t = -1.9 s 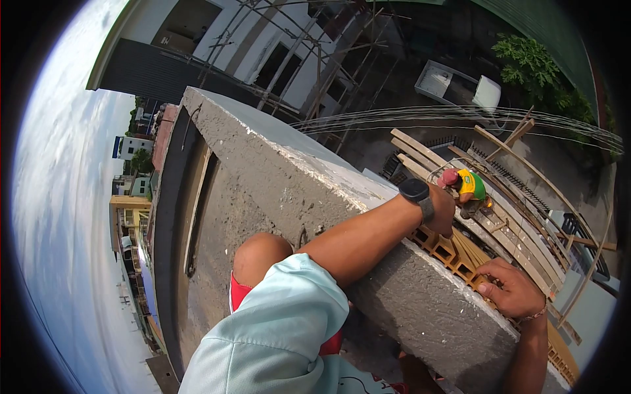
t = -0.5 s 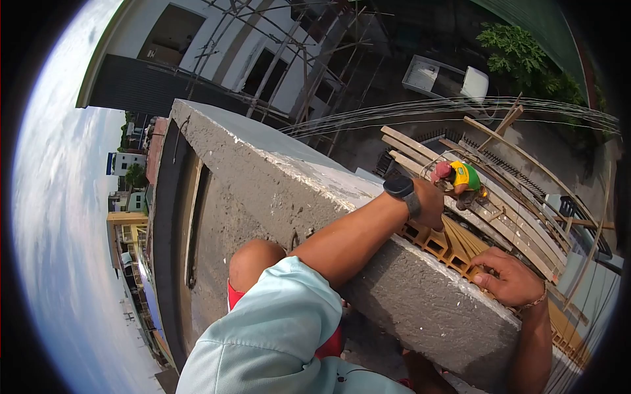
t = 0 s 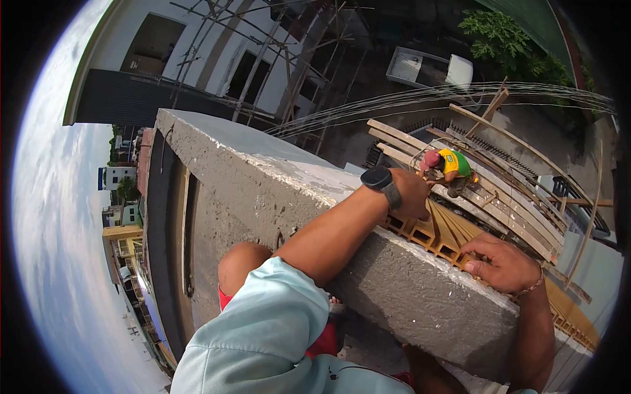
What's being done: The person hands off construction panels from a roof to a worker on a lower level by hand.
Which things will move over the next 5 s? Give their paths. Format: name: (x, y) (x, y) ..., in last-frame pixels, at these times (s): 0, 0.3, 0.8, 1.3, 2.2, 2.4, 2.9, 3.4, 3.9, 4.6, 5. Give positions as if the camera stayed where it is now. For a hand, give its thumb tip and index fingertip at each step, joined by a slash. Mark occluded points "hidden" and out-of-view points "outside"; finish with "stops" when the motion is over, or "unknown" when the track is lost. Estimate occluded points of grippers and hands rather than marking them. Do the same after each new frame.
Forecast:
left hand: (430, 222)/(404, 204) (430, 221)/(403, 204) (429, 220)/(399, 204) (429, 214)/(396, 205) (430, 215)/(398, 205) (430, 215)/(397, 206) (430, 216)/(398, 205) (429, 215)/(396, 206) (426, 218)/(401, 204) (426, 212)/(403, 204) (447, 224)/(408, 216)
right hand: (468, 266)/(466, 252) (469, 266)/(467, 252) (470, 266)/(466, 252) (470, 266)/(465, 253) (471, 266)/(466, 252) (471, 266)/(466, 251) (471, 266)/(465, 252) (471, 265)/(465, 252) (468, 267)/(465, 252) (459, 268)/(465, 244) (558, 306)/(568, 292)

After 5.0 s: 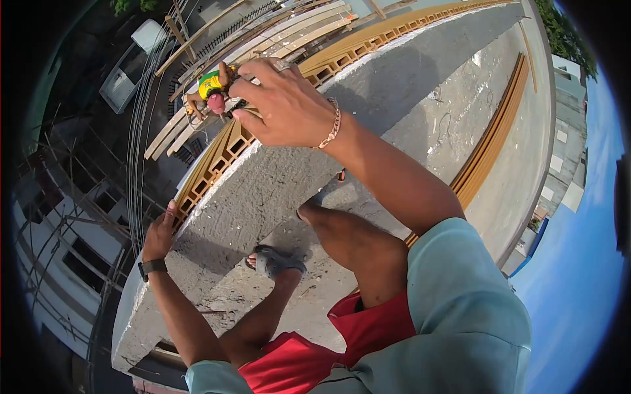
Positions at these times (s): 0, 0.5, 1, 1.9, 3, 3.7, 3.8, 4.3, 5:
black and orange screwdriver: (341, 175) (341, 175) (341, 175) (341, 175) (341, 175) (341, 175) (341, 175) (389, 180) (159, 99)
left hand: (170, 200)/(169, 219) (167, 202)/(163, 214) (159, 202)/(160, 213) (139, 218)/(149, 230) (137, 220)/(145, 236) (154, 208)/(150, 216) (149, 209)/(143, 213) (161, 212)/(159, 222) (162, 210)/(168, 224)
right hand: (246, 117)/(243, 95) (321, 91)/(325, 66) (342, 99)/(343, 70) (447, 82)/(447, 79) (439, 77)/(438, 75) (366, 140)/(368, 139) (355, 152)/(351, 148) (416, 173)/(423, 166) (185, 81)/(195, 70)

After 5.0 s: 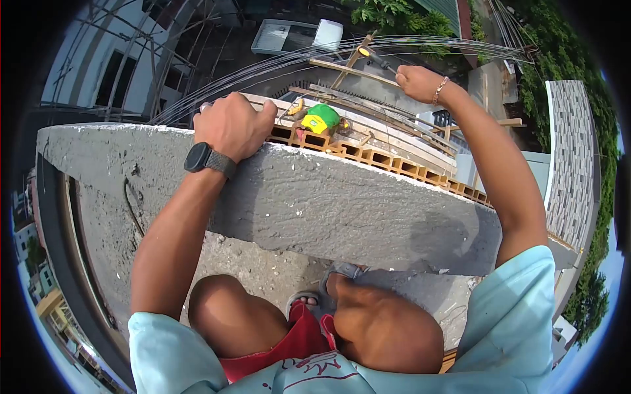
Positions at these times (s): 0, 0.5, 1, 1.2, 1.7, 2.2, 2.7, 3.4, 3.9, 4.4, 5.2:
black and orange screwdriver: (376, 59) (352, 85) (354, 99) (354, 105) (341, 126) (346, 122) hidden hidden hidden hidden hidden
right hand: (397, 78)/(404, 83) (363, 93)/(368, 95) (364, 109)/(366, 112) (360, 120)/(363, 121) (358, 132)/(354, 129) (357, 134)/(355, 132) stops

